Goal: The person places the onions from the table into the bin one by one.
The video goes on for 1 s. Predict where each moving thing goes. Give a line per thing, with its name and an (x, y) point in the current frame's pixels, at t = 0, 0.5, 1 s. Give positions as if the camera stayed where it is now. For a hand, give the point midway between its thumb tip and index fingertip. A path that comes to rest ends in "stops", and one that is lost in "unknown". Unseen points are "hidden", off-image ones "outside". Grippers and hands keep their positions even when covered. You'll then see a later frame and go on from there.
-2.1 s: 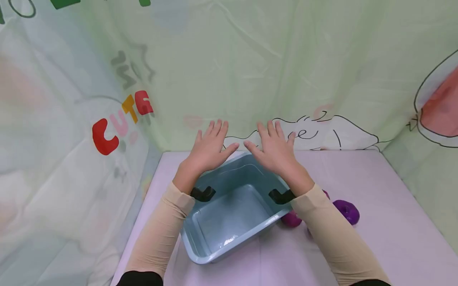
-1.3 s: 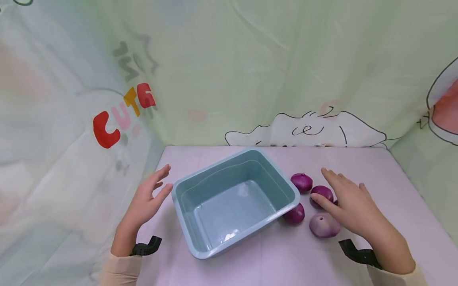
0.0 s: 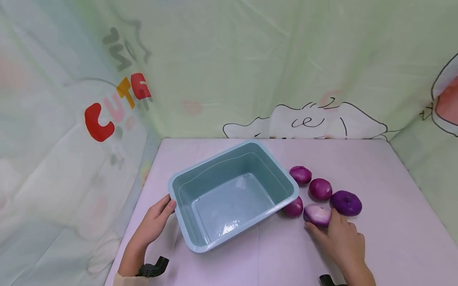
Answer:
purple and white onion: (318, 215) (317, 211) (325, 207)
right hand: (329, 215) (328, 213) (338, 208)

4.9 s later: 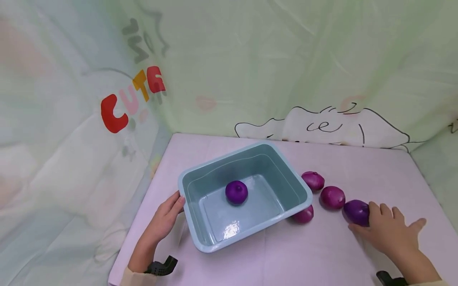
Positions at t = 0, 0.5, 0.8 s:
dark purple onion: (357, 213) (372, 201) (367, 169)
right hand: (370, 218) (384, 208) (375, 174)

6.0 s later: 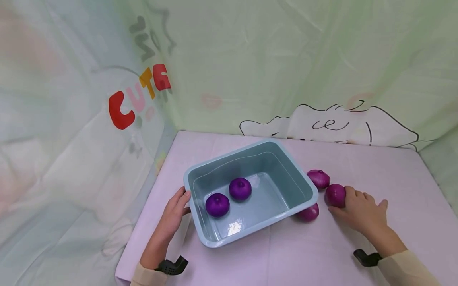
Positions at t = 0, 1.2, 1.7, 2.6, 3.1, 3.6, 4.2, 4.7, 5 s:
magenta onion: (336, 196) (315, 135) (231, 147) (221, 179) (227, 191) (241, 191) stops
right hand: (350, 202) (312, 141) (240, 151) (232, 186) (234, 183) (240, 176) (257, 148) (316, 142) (328, 163)

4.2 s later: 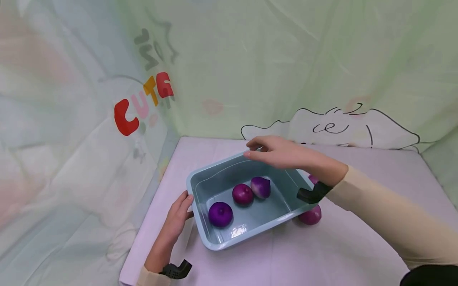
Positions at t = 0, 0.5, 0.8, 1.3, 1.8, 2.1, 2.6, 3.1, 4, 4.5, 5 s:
magenta onion: (314, 180) (314, 180) (314, 180) (318, 180) (319, 178) (324, 169) (330, 147) (307, 122) (219, 175) (209, 185) (219, 199)
right hand: (257, 151) (316, 145) (329, 166) (328, 182) (332, 182) (337, 172) (345, 148) (317, 125) (232, 173) (222, 184) (225, 183)

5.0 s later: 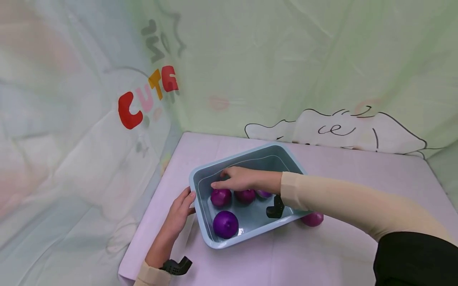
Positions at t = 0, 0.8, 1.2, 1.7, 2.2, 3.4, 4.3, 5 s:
magenta onion: (313, 218) (313, 218) (313, 218) (313, 218) (313, 218) (315, 214) (348, 178) (353, 132)
right hand: (228, 181) (238, 166) (279, 150) (340, 156) (338, 198) (323, 204) (357, 180) (357, 130)

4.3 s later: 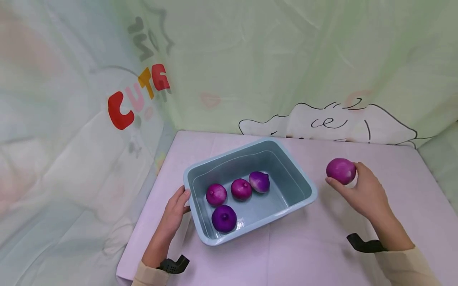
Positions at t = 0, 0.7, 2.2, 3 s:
magenta onion: (341, 171) (342, 125) (227, 171) (238, 191)
right hand: (349, 173) (347, 123) (240, 173) (243, 170)

